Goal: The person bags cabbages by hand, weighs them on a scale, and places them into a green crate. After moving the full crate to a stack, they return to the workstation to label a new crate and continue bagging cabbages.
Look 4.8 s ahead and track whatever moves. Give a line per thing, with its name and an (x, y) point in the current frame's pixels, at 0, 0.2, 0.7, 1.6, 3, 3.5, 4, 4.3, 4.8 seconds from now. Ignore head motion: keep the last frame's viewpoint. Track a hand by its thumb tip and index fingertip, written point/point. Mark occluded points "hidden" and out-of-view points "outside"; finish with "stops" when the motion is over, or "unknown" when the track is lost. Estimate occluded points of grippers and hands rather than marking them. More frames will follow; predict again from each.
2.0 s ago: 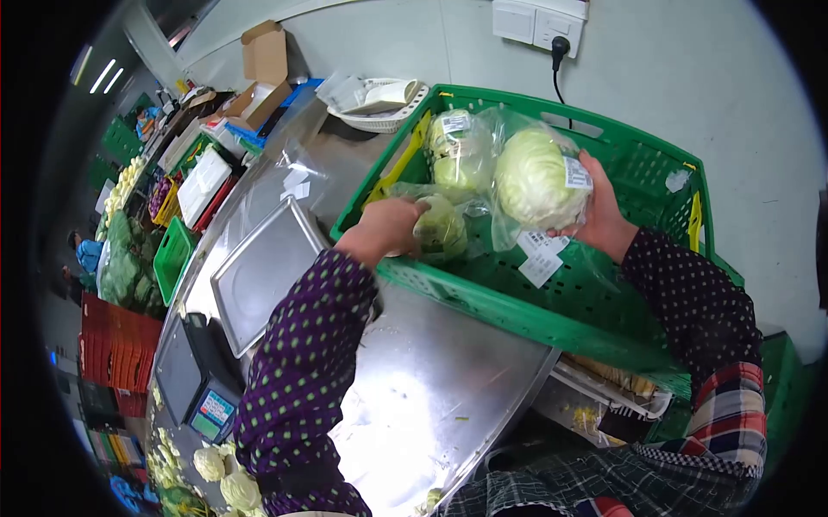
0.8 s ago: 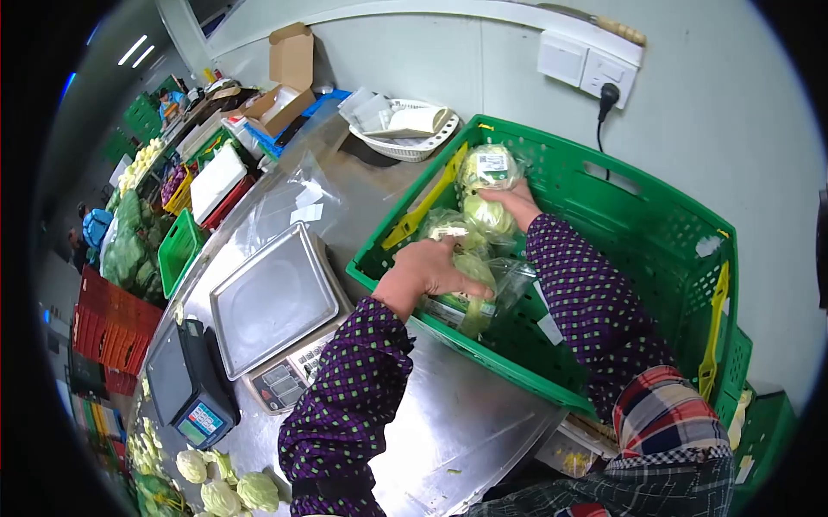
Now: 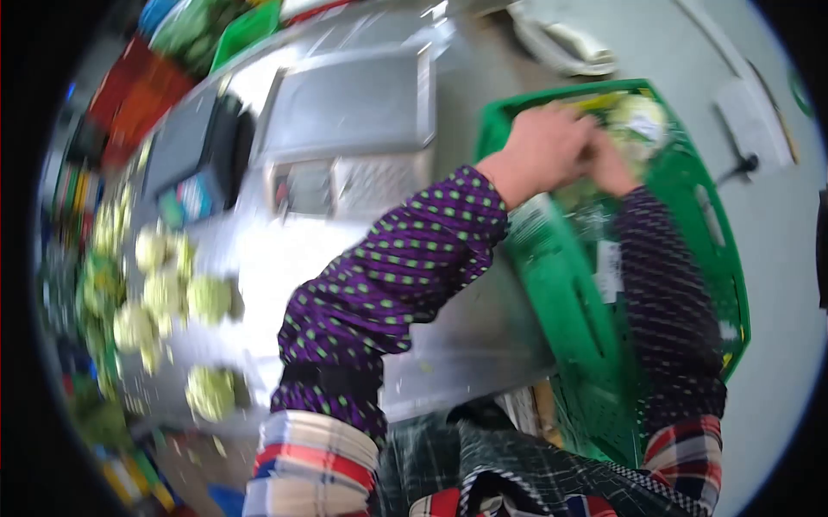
clear plastic bag with label: hidden hidden hidden hidden hidden hidden (341, 338) (350, 318) (327, 394)
left hand: (585, 164)/(587, 131) (343, 304)/(331, 282) (329, 381)/(309, 351) unknown
right hand: (579, 143)/(572, 135) (638, 228)/(643, 197) (407, 422)/(389, 400) unknown

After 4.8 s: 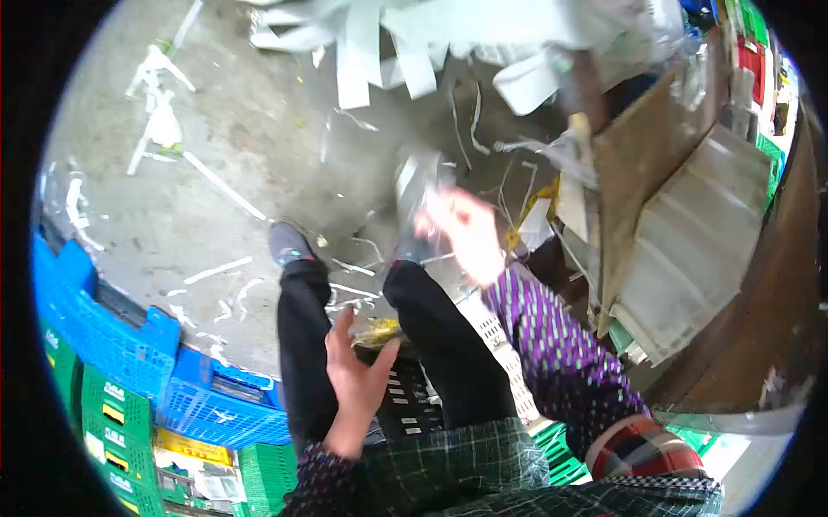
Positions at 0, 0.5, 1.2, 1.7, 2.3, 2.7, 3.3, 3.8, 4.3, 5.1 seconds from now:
clear plastic bag with label: (419, 194) hidden hidden (761, 453) (801, 376) (781, 375) (767, 362) stops

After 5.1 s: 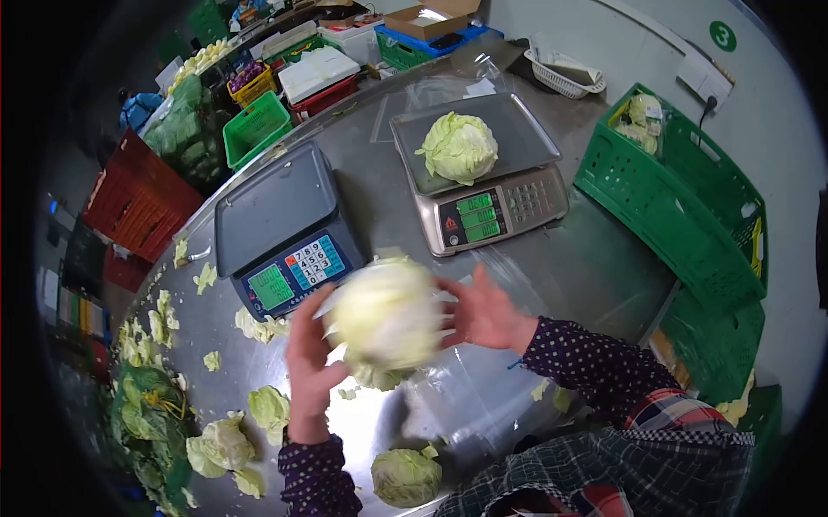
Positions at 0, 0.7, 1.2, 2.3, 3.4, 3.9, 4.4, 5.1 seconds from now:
large green cabbage: (459, 147) (480, 118) (463, 153) (485, 443) (505, 416) (631, 379) (585, 401) (584, 405)
small pale cabbage: (386, 314) (528, 132) (513, 143) stops
left hand: (340, 350)/(311, 293) (505, 136)/(453, 114) (488, 190)/(421, 161) (460, 463)/(443, 421) (466, 443)/(466, 407) (507, 368)/(501, 345) (515, 377)/(513, 359) (538, 382)/(533, 374)
right hand: (482, 266)/(434, 287) (523, 135)/(537, 105) (464, 158)/(473, 116) (547, 335)/(542, 334) (537, 353)/(511, 339) (658, 343)/(625, 348) (609, 369)/(586, 374) (606, 377)/(589, 375)

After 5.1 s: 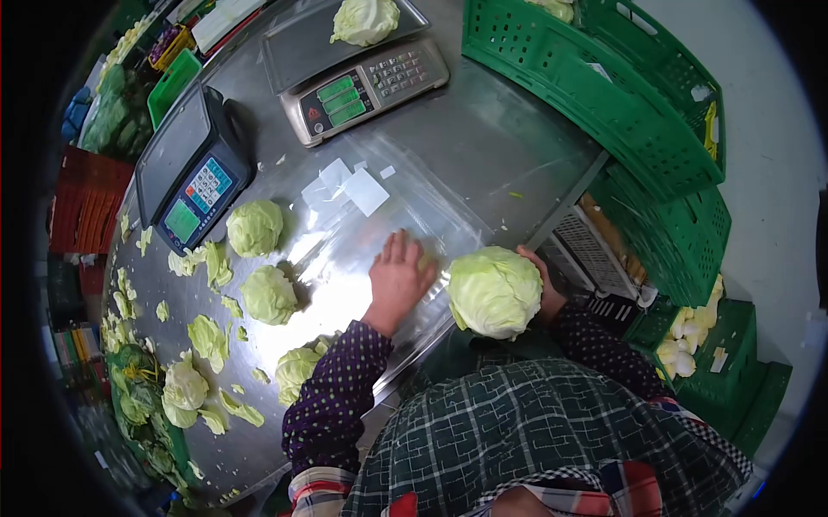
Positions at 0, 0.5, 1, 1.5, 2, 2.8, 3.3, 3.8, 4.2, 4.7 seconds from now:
large green cabbage: (494, 292) (475, 269) (474, 264) (439, 238) (425, 263) (412, 324) (419, 343) (419, 343) (419, 343) (400, 349)
clear plastic bag with label: (395, 233) (401, 225) (419, 232) (431, 236) (410, 276) (454, 369) (446, 400) (460, 405) (451, 386) (382, 368)
left hand: (424, 265)/(416, 255) (425, 266)/(424, 262) (435, 284)/(438, 243) (452, 302)/(474, 266) (341, 347)/(329, 354) (422, 435)/(424, 431) (472, 443)/(460, 454) (463, 456)/(441, 464) (440, 398)/(427, 380) (332, 376)/(344, 363)
right hand: (514, 259)/(497, 257) (507, 232)/(483, 236) (493, 230)/(487, 210) (478, 207)/(489, 173) (479, 176)/(494, 175) (550, 324)/(554, 306) (494, 458)/(495, 442) (640, 262)/(634, 251) (486, 312)/(470, 307) (411, 272)/(407, 268)

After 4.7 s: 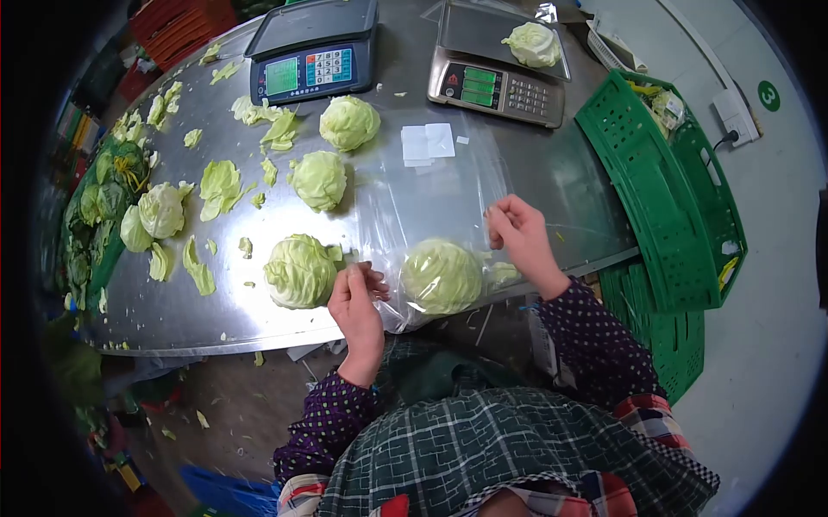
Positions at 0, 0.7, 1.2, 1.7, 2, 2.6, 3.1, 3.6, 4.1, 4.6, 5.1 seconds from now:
large green cabbage: (441, 275) (417, 273) (679, 133) (665, 161) hidden hidden hidden hidden hidden hidden hidden
small pale cabbage: (533, 45) (533, 45) (533, 45) (533, 45) (533, 45) (548, 117) (544, 262) (491, 252) (498, 236) (494, 235) (503, 217)
clear plastic bag with label: (436, 269) (426, 264) (694, 131) (664, 160) hidden hidden hidden hidden hidden hidden hidden
clear plastic bag with label: (430, 187) (430, 187) (430, 187) (430, 187) (430, 187) (430, 187) (437, 208) (441, 188) (486, 217) (485, 226) (512, 201)
left hand: (352, 268)/(367, 267) (402, 288)/(398, 274) (625, 189)/(622, 176) (538, 213)/(531, 213) (487, 220)/(481, 208) (433, 247)/(429, 244) (431, 237)/(432, 227) (443, 234)/(445, 226) (487, 256)/(517, 207) (447, 281)/(458, 262) (461, 176)/(446, 175)
right hand: (491, 218)/(486, 216) (449, 239)/(445, 221) (717, 144)/(692, 119) (678, 155)/(669, 160) (605, 53)/(608, 49) (585, 106)/(552, 102) (586, 238)/(542, 230) (523, 226)/(497, 226) (530, 246)/(548, 213) (534, 201)/(538, 205) (592, 162)/(594, 165)

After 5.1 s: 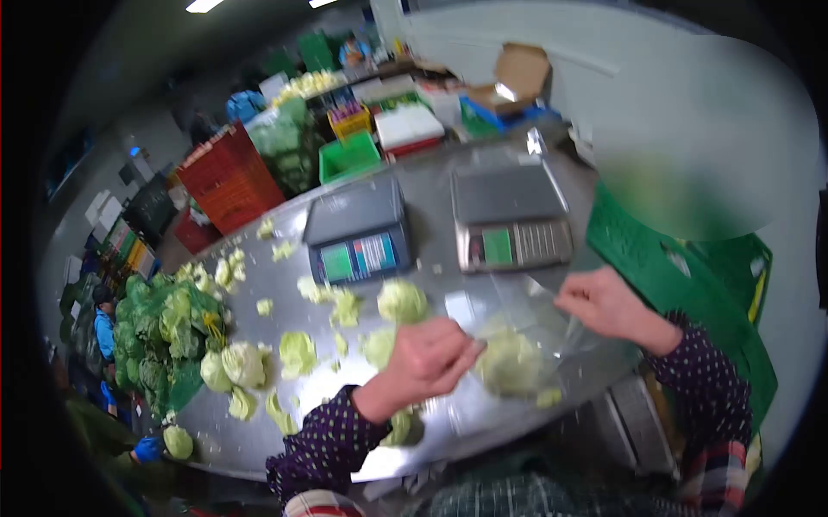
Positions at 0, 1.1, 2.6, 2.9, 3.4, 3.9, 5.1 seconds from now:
small pale cabbage: (508, 363) (524, 420) (505, 404) (513, 394) (580, 304) (683, 220) hidden
round green cabbage: (402, 301) (402, 301) (402, 301) (402, 301) (402, 301) (402, 301) (503, 208)
clear plastic bag with label: (517, 349) (543, 445) (507, 404) (514, 393) (579, 303) (681, 219) hidden
left hand: (470, 350)/(462, 351) (502, 486)/(495, 482) (463, 415)/(457, 428) (470, 416)/(463, 394) (542, 313)/(549, 314) (584, 307)/(566, 284) (231, 338)/(210, 353)
right hand: (563, 305)/(569, 304) (694, 395)/(693, 400) (589, 429)/(591, 430) (536, 362)/(531, 354) (585, 327)/(593, 293) (696, 211)/(686, 214) (509, 176)/(497, 186)

